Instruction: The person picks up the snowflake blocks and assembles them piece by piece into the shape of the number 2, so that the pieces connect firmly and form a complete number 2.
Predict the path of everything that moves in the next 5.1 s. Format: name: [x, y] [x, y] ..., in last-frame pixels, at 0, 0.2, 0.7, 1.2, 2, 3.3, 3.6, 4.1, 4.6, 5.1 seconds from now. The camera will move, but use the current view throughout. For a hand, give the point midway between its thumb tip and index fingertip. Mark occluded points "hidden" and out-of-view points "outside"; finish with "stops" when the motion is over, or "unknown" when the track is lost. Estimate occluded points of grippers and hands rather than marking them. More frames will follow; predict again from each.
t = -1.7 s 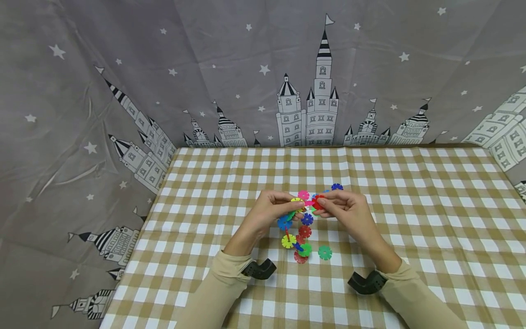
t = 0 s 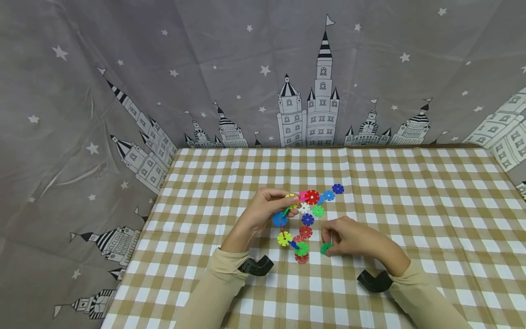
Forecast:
multicolored snowflake block chain: [280, 219] [280, 219] [282, 219] [282, 234] [274, 237] [273, 238] [277, 235] [281, 237] [281, 239] [275, 235]
red snowflake block: [311, 196] [311, 196] [312, 196] [310, 207] [305, 210] [302, 215] [303, 212] [301, 209] [302, 207] [294, 203]
green snowflake block: [325, 248] [326, 220] [332, 196] [326, 203] [317, 203] [314, 209] [313, 206] [308, 200] [315, 201] [306, 200]
dark blue snowflake block: [307, 219] [307, 219] [307, 219] [307, 219] [307, 219] [307, 219] [307, 219] [309, 220] [322, 190] [321, 195]
left hand: [288, 199] [288, 198] [290, 198] [296, 207] [292, 208] [295, 211] [295, 208] [295, 198] stops
right hand: [315, 247] [309, 224] [310, 196] [303, 208] [308, 203] [303, 208] [300, 214] [298, 221] [314, 189] [314, 192]

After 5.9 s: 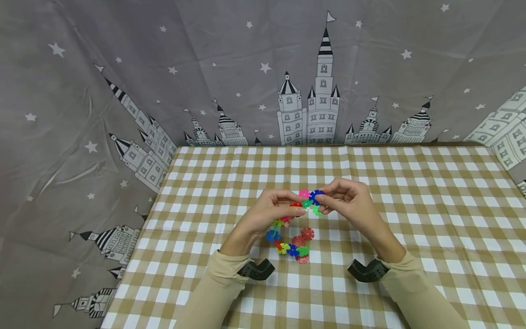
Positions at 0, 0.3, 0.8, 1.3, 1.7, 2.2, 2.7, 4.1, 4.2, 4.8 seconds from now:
multicolored snowflake block chain: [273, 235] [272, 234] [291, 234] [287, 235] [287, 239] [287, 241] [284, 242] [280, 240] stops
red snowflake block: [296, 206] [294, 205] [301, 217] [297, 216] [298, 220] [299, 223] [296, 225] [291, 221] stops
green snowflake block: [307, 204] [306, 203] [309, 209] [303, 208] [304, 210] [305, 214] [302, 216] [296, 211] stops
dark blue snowflake block: [316, 197] [314, 196] [312, 198] [310, 198] [311, 200] [311, 205] [309, 207] [303, 202] [302, 202] [305, 206]
light green snowflake block: [318, 211] [318, 211] [318, 211] [318, 211] [319, 209] [325, 216] [319, 198] hidden hidden hidden
red snowflake block: [307, 234] [307, 234] [307, 234] [307, 234] [307, 234] [307, 234] [307, 234] [307, 234] [307, 234] [312, 222]
left hand: [295, 206] [294, 204] [299, 199] [296, 199] [299, 199] [298, 206] [299, 206] [292, 199] stops
right hand: [309, 197] [306, 195] [304, 195] [309, 192] [306, 210] [311, 215] [310, 197] [301, 209] [299, 220] [302, 217]

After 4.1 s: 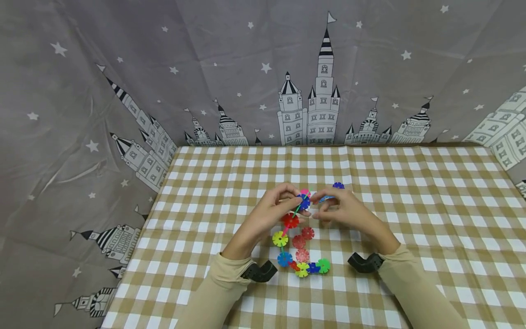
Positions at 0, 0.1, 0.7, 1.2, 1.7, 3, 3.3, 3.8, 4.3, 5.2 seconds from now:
multicolored snowflake block chain: [280, 239] [280, 240] [279, 236] [276, 234] [273, 236] [275, 208] [277, 204] [286, 189] stops
red snowflake block: [291, 220] [290, 221] [290, 220] [288, 221] [283, 224] [286, 217] [286, 217] [290, 203] stops
green snowflake block: [297, 210] [296, 210] [296, 213] [296, 215] [290, 219] [294, 226] [292, 226] [290, 211] stops
dark blue snowflake block: [303, 202] [302, 202] [305, 206] [306, 208] [301, 214] [301, 233] [296, 235] [292, 220] stops
light green snowflake block: hidden hidden hidden [314, 200] [311, 204] [308, 242] [302, 244] [294, 229] stops
red snowflake block: [308, 233] [308, 233] [312, 221] [325, 194] [318, 199] [315, 249] [306, 253] [294, 240] [287, 239] [289, 239]
left hand: [292, 199] [291, 196] [294, 198] [299, 200] [298, 205] [273, 213] [273, 206] [276, 192] [273, 235] [276, 236]
right hand: [301, 209] [299, 220] [302, 217] [316, 190] [310, 196] [296, 236] [288, 237] [284, 223] [281, 222] [289, 242]

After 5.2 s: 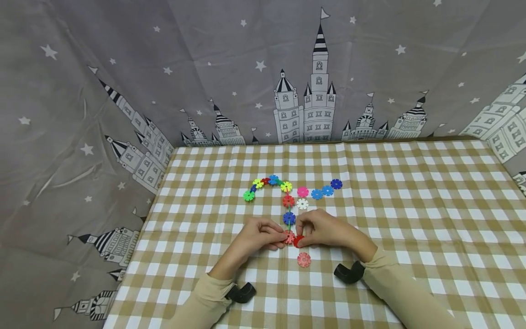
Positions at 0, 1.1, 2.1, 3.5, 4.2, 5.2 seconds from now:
red snowflake block: [298, 241] [295, 226] [287, 233] stops
red snowflake block: [304, 260] [304, 260] [304, 260] [303, 256] [297, 222] [293, 226]
right hand: [288, 240] [284, 228] [280, 231] [293, 257] [288, 218] [289, 212]

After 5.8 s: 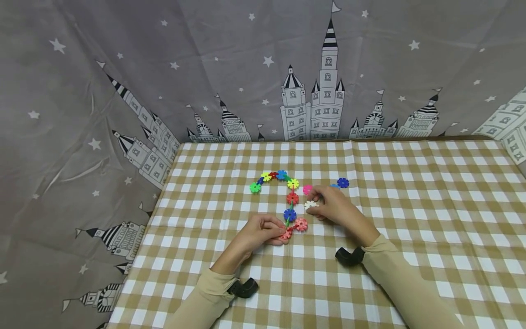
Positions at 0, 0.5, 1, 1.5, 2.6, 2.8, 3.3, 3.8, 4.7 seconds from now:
multicolored snowflake block chain: [293, 184] [293, 184] [293, 184] [292, 184] [285, 170] [282, 164] [283, 156] [287, 157] [290, 161]
red snowflake block: [293, 198] [292, 198] [292, 199] [292, 199] [283, 184] [281, 180] [282, 174] [285, 176] [287, 179]
green snowflake block: [291, 207] [291, 206] [292, 207] [291, 207] [281, 192] [280, 189] [281, 184] [283, 186] [284, 188]
dark blue snowflake block: [290, 216] [290, 215] [290, 215] [289, 216] [280, 202] stops
light green snowflake block: [288, 224] [287, 223] [288, 224] [287, 225] [278, 212] stops
red snowflake block: [286, 235] [286, 235] [286, 235] [285, 236] [277, 222] [276, 218] stops
red snowflake block: [293, 228] [292, 228] [293, 228] [292, 229] [284, 216] stops
red snowflake block: [301, 225] [301, 225] [301, 225] [300, 226] [291, 212] [291, 208] [290, 205] [291, 206] [291, 209]
white snowflake block: [311, 206] [314, 217] [310, 220] [309, 220] [301, 207] [301, 203] [301, 200] [302, 202] [301, 206]
pink snowflake block: [308, 190] [308, 190] [308, 190] [308, 190] [309, 191] [312, 194] [312, 198] [313, 197] [310, 201]
left hand: [274, 230] [275, 230] [275, 230] [274, 231] [266, 217] stops
right hand: [297, 206] [305, 215] [300, 220] [300, 221] [296, 192] [298, 194] [304, 195] [303, 195] [301, 200]

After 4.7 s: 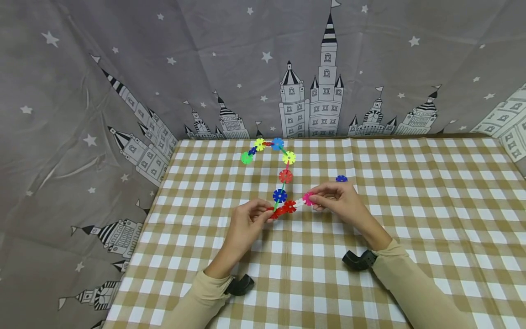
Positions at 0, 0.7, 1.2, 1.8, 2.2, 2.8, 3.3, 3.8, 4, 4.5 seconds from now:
light blue snowflake block: hidden hidden hidden hidden [323, 190] [322, 194] [321, 197] [318, 199] [316, 199] [320, 196]
right hand: [300, 197] [299, 197] [298, 196] [304, 189] [310, 188] [312, 195] [311, 196] [309, 198] [308, 198] [310, 192]

